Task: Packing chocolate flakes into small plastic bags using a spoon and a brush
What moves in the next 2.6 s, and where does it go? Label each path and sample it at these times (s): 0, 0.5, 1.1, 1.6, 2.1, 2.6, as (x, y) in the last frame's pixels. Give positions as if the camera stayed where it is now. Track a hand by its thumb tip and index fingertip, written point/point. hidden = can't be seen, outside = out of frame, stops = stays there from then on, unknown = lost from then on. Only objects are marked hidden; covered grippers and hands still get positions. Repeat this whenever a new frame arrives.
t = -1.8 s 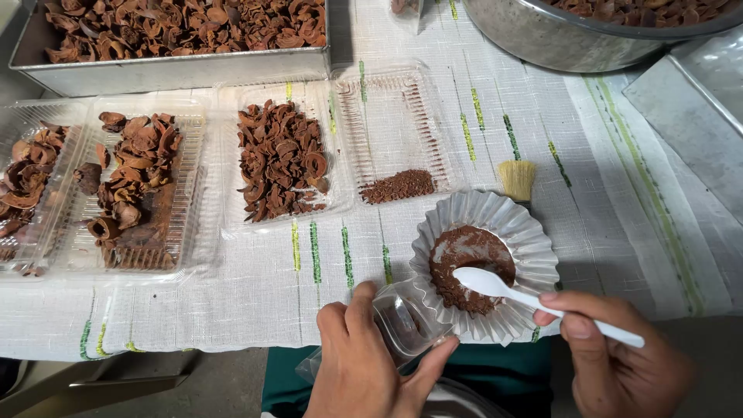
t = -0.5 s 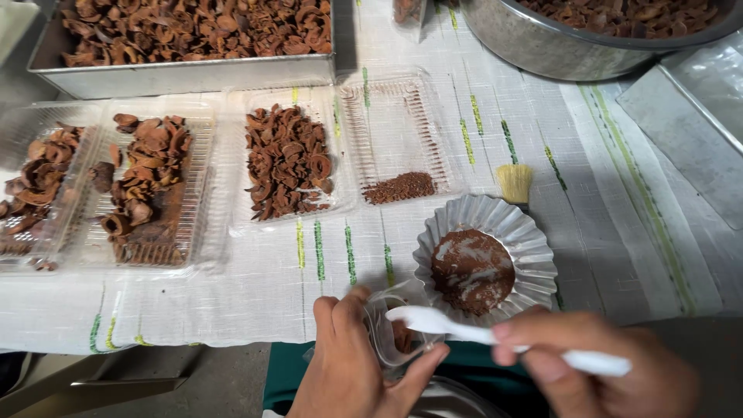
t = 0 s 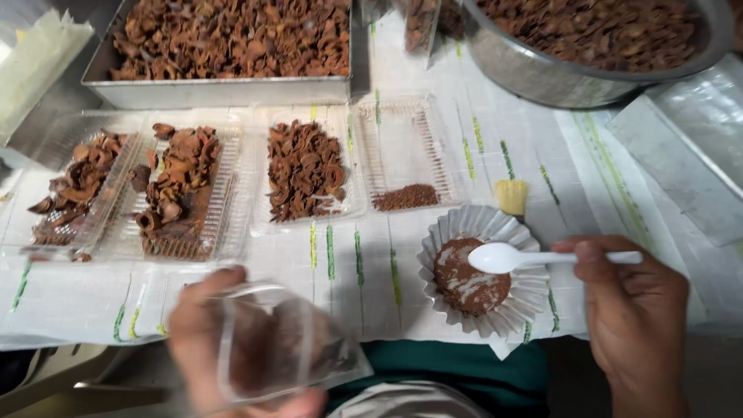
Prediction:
small clear plastic bag: (282, 343) (372, 244) (460, 264) (472, 256) (470, 242) (454, 163)
white plastic spoon: (536, 258) (581, 283) stops
left hand: (319, 399)/(229, 268) (444, 291)/(353, 184) (515, 353)/(467, 200) (533, 339)/(487, 187) (526, 324)/(470, 165) (512, 198)/(409, 43)
right hand: (582, 245)/(570, 249) (550, 328)/(549, 211) (433, 360)/(427, 293) (422, 373)/(417, 283) (400, 380)/(395, 266) (402, 237)/(398, 145)

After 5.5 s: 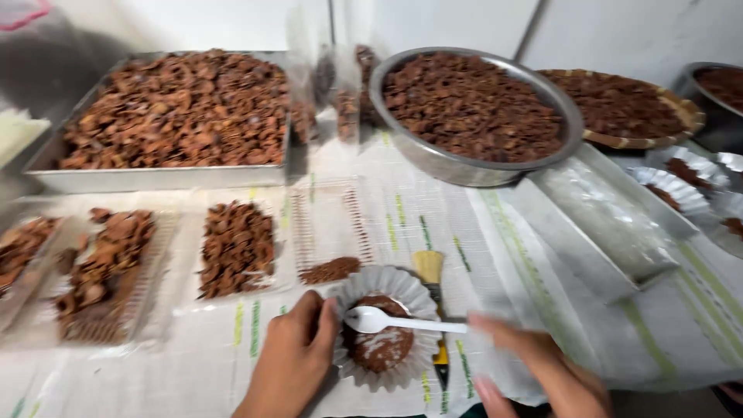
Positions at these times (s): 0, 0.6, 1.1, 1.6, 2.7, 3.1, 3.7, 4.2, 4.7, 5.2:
white plastic spoon: (401, 323) (388, 324) (444, 263) (446, 258) (399, 257) stops
fluted metal tin: (383, 327) (371, 334) (369, 339) (314, 247) (297, 187) (284, 177) (285, 179) (290, 185) stops
yellow-handled brush: (437, 316) (437, 316) (437, 316) (437, 316) (433, 303) (408, 201) (327, 169) (319, 189) (327, 185) (306, 201)
left hand: (337, 304)/(326, 328) (326, 310)/(328, 308) (328, 318)/(333, 316) (277, 236)/(268, 240) (261, 178)/(259, 184) (249, 176)/(256, 173) (244, 179)/(263, 192) (251, 180)/(268, 192) (250, 182)/(269, 194) (257, 186)/(277, 195)
right hand: (469, 358)/(467, 303) (440, 330)/(435, 322) (493, 301)/(497, 282) (491, 284)/(490, 275) (448, 345)/(430, 337) (446, 254)/(425, 211) (323, 181)/(312, 177) (317, 201)/(295, 196) (316, 194)/(307, 197) (306, 215)/(292, 214)

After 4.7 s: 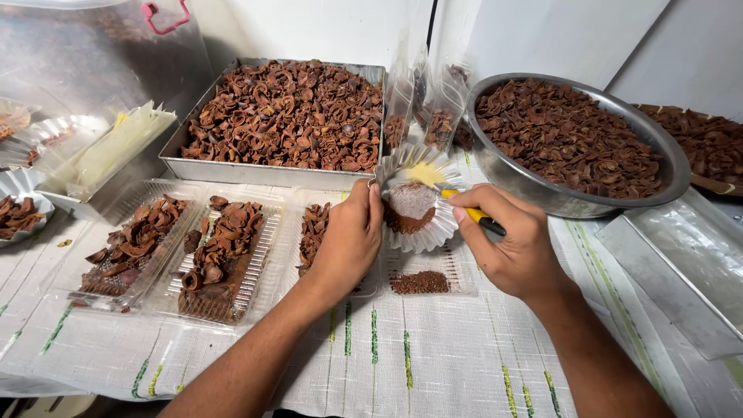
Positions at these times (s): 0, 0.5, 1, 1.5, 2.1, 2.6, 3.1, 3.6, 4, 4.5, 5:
fluted metal tin: (417, 199) (420, 197) (417, 194) (418, 192) (423, 193) (427, 201) (418, 184) (416, 178) (425, 183) (432, 184) (427, 181)
yellow-handled brush: (461, 203) (437, 215) (459, 219) (460, 200) (458, 198) (442, 204) (464, 215) (479, 186) (494, 187) (451, 219) (446, 232)
left hand: (373, 190)/(383, 203) (380, 195)/(391, 205) (374, 191)/(381, 196) (372, 191)/(383, 198) (375, 193)/(385, 199) (381, 196)/(394, 202) (375, 193)/(378, 185) (377, 195)/(379, 189) (390, 201)/(395, 188) (389, 191)/(392, 205) (382, 194)/(389, 193)
right hand: (452, 211)/(441, 212) (439, 229)/(424, 226) (462, 223)/(453, 237) (456, 218)/(446, 220) (454, 215)/(444, 212) (446, 215)/(431, 216) (464, 218)/(458, 231) (473, 180)/(478, 172) (473, 178)/(487, 165) (439, 222)/(430, 217) (435, 236)/(424, 233)

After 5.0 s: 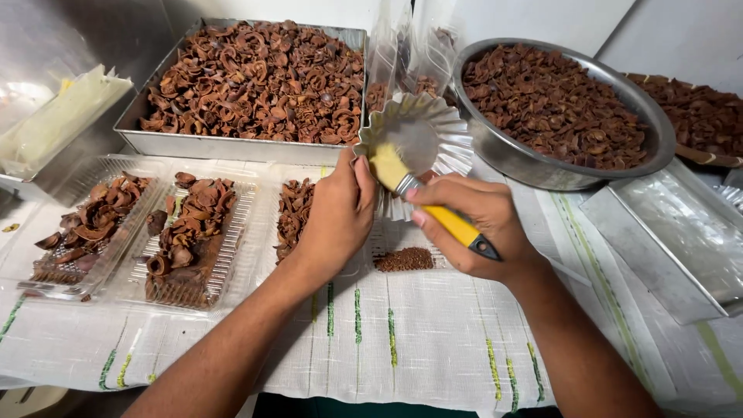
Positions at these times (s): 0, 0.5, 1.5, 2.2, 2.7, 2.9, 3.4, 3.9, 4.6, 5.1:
yellow-handled brush: (432, 206) (450, 195) (450, 188) (477, 192) (466, 197) (466, 184) (449, 190) (456, 207) (457, 207) (452, 197)
left hand: (363, 166)/(371, 165) (362, 165)/(372, 163) (360, 175)/(365, 147) (364, 185)/(373, 151) (362, 179)/(371, 143) (358, 169)/(366, 141) (359, 164)/(364, 131) (363, 172)/(367, 137) stops
right hand: (420, 210)/(408, 207) (434, 202)/(424, 207) (439, 189)/(428, 179) (458, 188)/(450, 180) (451, 188)/(441, 191) (448, 179)/(437, 176) (441, 190)/(434, 190) (446, 202)/(441, 208) (444, 194)/(442, 210) (438, 186)/(429, 191)

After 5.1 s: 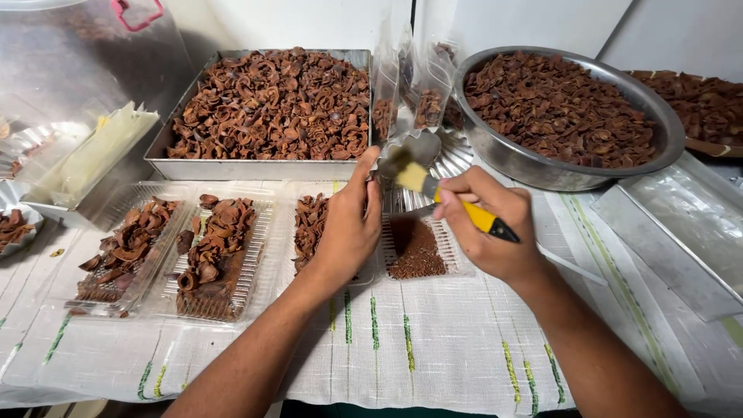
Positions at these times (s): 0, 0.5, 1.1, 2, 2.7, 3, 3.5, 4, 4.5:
yellow-handled brush: (455, 203) (441, 212) (441, 213) (449, 213) (456, 205) (458, 211) (455, 228) (453, 214) (473, 200)
left hand: (371, 186)/(376, 150) (366, 183)/(371, 145) (374, 188)/(380, 147) (370, 182)/(376, 144) (374, 191)/(383, 147) (371, 189)/(379, 145) (372, 190)/(382, 146) (361, 180)/(371, 137) (360, 173)/(363, 139)
right hand: (442, 193)/(433, 199) (435, 207)/(429, 220) (430, 209)/(426, 224) (443, 211)/(433, 215) (446, 206)/(438, 211) (440, 206)/(436, 214) (443, 220)/(447, 236) (439, 209)/(431, 214) (465, 192)/(450, 184)

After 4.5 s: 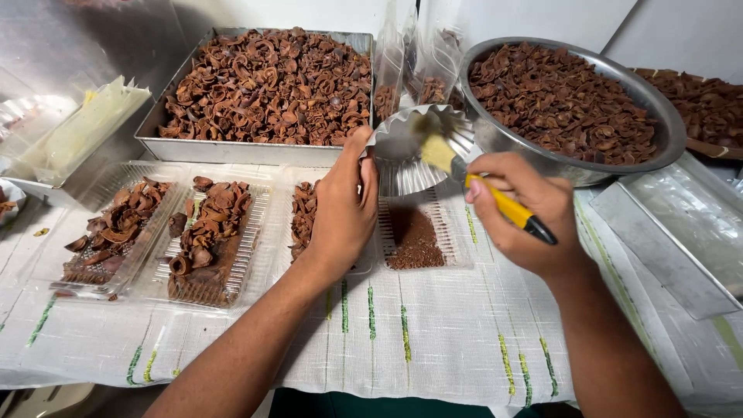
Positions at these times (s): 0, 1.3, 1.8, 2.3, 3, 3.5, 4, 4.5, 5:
yellow-handled brush: (484, 189) (468, 199) (437, 214) (463, 189) (456, 199) (456, 201) (451, 207) (432, 210) (459, 213)
left hand: (367, 158)/(372, 123) (371, 151)/(384, 122) (373, 155)/(392, 129) (390, 181)/(400, 127) (381, 186)/(403, 137) (381, 181)/(398, 136) (380, 184)/(396, 134) (380, 176)/(391, 135) (378, 172)/(390, 139)
right hand: (475, 181)/(461, 172) (459, 188)/(449, 186) (435, 202)/(427, 213) (453, 188)/(440, 185) (442, 193)/(433, 196) (449, 199)/(442, 205) (438, 203)/(425, 199) (425, 203)/(415, 208) (441, 204)/(432, 208)

